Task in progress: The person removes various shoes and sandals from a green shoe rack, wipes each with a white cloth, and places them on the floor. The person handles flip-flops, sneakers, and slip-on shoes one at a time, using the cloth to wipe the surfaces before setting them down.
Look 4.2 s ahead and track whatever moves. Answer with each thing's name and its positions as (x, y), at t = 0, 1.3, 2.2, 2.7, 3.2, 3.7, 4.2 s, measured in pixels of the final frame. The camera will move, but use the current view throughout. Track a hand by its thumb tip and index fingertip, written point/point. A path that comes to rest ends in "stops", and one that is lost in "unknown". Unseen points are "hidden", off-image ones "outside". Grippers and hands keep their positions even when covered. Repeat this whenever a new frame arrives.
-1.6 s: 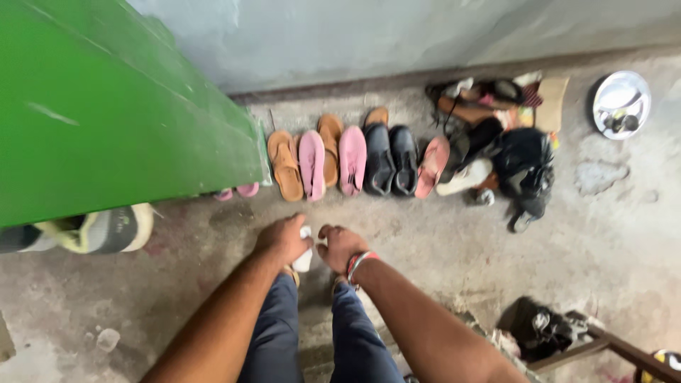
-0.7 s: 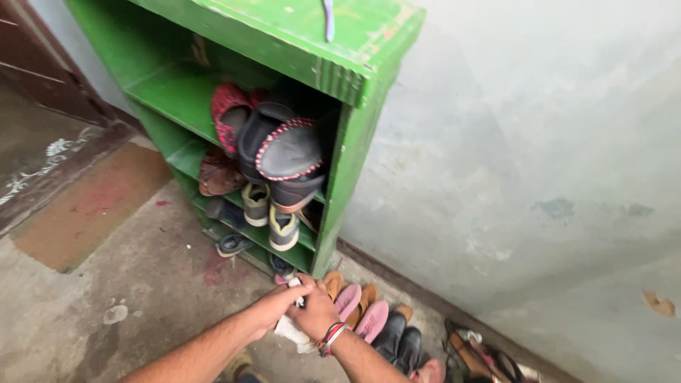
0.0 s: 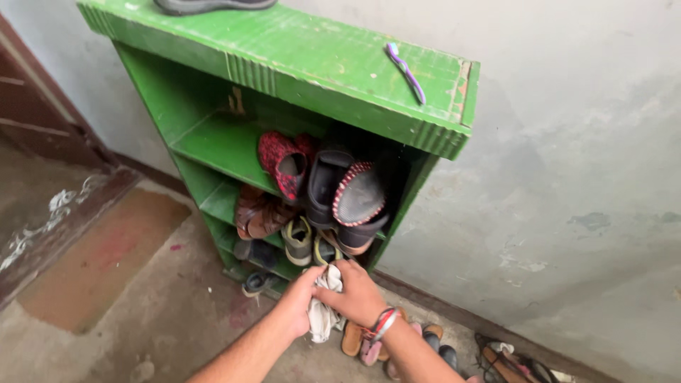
white cloth: (323, 309) (210, 101) (190, 1) (195, 186) (231, 264) (332, 355) outside
dark grey slip-on shoe: (213, 4) (213, 4) (230, 1) (274, 139) (328, 217) (403, 318) (446, 364)
left hand: (323, 265)/(335, 273) (212, 58)/(191, 59) (192, 7)/(177, 1) (219, 166)/(200, 165) (271, 241)/(256, 212) (369, 330)/(353, 336) outside
right hand: (315, 292)/(329, 271) (322, 216)/(350, 188) (309, 217)/(328, 185) (292, 186)/(295, 162) (316, 238)/(318, 211) (420, 330)/(412, 315) outside

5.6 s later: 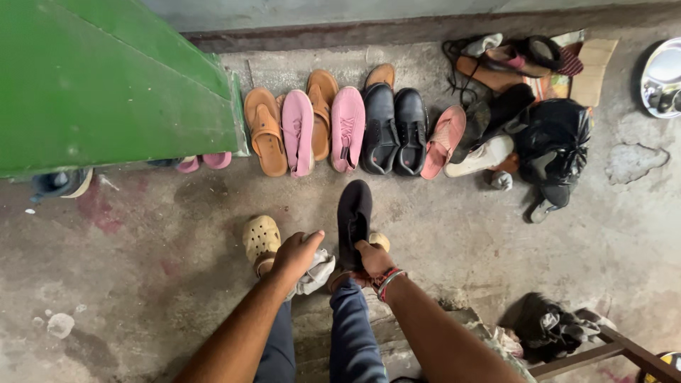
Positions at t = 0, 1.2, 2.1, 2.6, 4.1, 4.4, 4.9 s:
white cloth: (315, 272) (308, 212) outside hidden hidden hidden hidden
dark grey slip-on shoe: (354, 221) (328, 156) stops
left hand: (321, 233)/(311, 245) (307, 183)/(301, 187) unknown
right hand: (357, 242)/(353, 252) (334, 190)/(337, 189) unknown

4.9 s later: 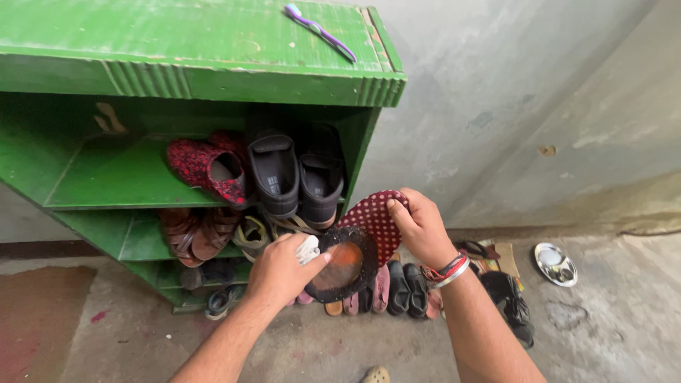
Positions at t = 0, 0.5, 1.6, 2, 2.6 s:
white cloth: (308, 250) (349, 279) (426, 312) (425, 289) (429, 270)
red polka-dot slipper: (359, 243) (383, 270) (451, 276) (449, 263) (449, 238)
left hand: (328, 257)/(312, 249) (360, 283)/(353, 285) (431, 300)/(427, 306) (428, 281)/(424, 284) (432, 263)/(430, 266)
right hand: (392, 202)/(388, 207) (419, 235)/(413, 238) (452, 305)/(449, 308) (450, 291)/(448, 294) (452, 292)/(446, 293)

